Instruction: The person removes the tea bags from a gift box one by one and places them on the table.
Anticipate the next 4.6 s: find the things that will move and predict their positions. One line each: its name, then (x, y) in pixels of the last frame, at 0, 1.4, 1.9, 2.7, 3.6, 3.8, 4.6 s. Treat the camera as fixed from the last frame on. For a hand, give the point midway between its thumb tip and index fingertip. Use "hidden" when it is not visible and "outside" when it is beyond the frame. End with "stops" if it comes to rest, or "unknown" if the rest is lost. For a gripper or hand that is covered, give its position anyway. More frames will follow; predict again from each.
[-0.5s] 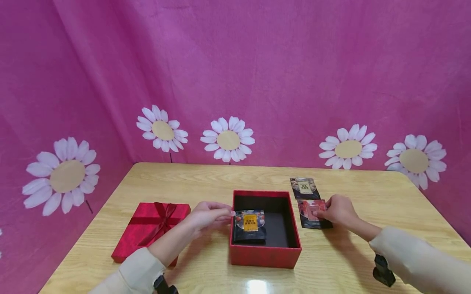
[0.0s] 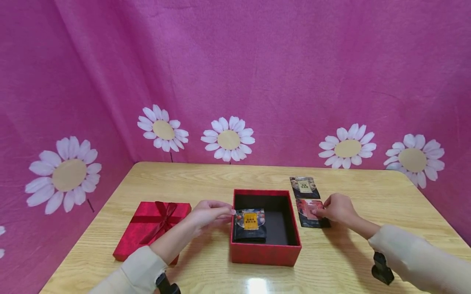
black tea bag with pink label: (313, 213) (322, 214) stops
black tea bag with yellow label: (250, 224) (250, 224) (250, 224) (250, 220) (239, 219) (239, 219) (252, 215)
right hand: (318, 210) (276, 192) (261, 199) (258, 204) (240, 204) (240, 207) (253, 205)

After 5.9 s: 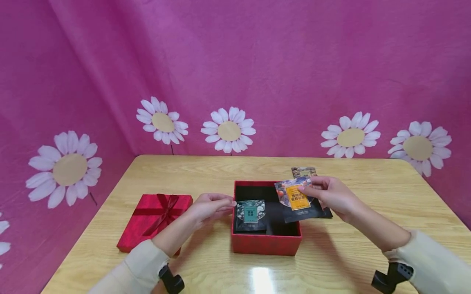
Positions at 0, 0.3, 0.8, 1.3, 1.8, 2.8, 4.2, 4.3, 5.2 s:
black tea bag with yellow label: (298, 199) (319, 200) (323, 221) (327, 239) (323, 239) stops
black tea bag with teal label: (250, 215) (250, 215) (250, 215) (250, 215) (250, 215) (250, 215) (250, 215) (250, 215) (239, 212)
right hand: (298, 187) (317, 189) unknown

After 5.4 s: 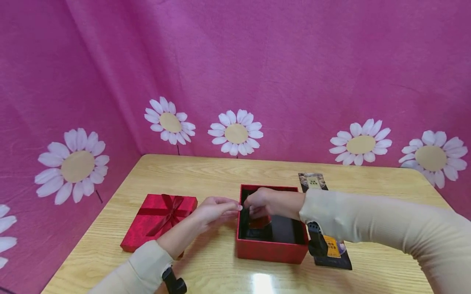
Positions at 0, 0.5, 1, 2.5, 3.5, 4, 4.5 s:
black tea bag with teal label: (245, 217) (247, 211) (254, 209) (281, 201) (322, 183) (335, 181) (345, 179)
right hand: (247, 205) (248, 202) (256, 200) (285, 189) (319, 178) unknown

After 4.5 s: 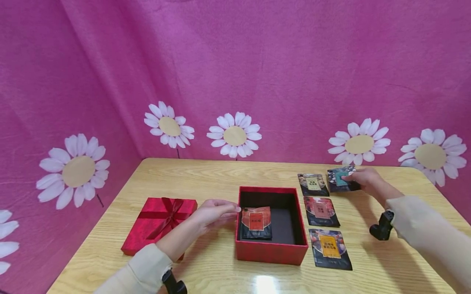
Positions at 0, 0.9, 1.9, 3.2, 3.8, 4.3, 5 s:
right hand: (343, 178) (345, 182) (331, 173) (286, 182) (271, 198) (265, 207) (258, 200)

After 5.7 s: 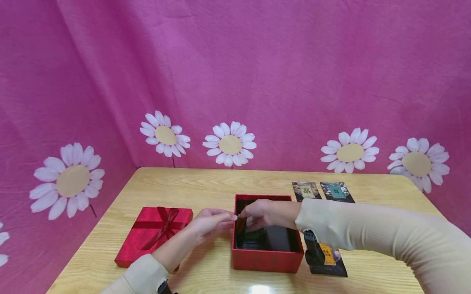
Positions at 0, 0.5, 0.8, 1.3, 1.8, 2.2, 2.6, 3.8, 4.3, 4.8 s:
black tea bag with orange-red label: (241, 226) (246, 219) (249, 219) (258, 222) (271, 216) (286, 207) (307, 202) (353, 212) (352, 217) (351, 218)
right hand: (241, 215) (247, 211) (250, 211) (257, 212) (269, 205) (284, 196) (302, 193) (353, 206) (356, 213) (358, 215)

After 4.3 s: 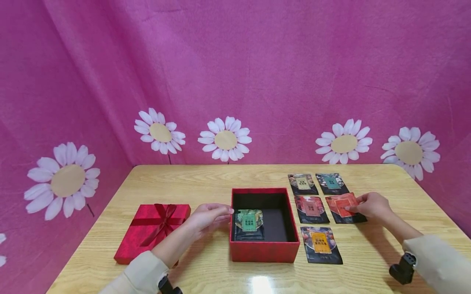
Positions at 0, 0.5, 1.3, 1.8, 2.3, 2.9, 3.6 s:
right hand: (351, 204) (352, 205) (328, 188) (302, 184) (283, 179) (261, 192) (260, 205)

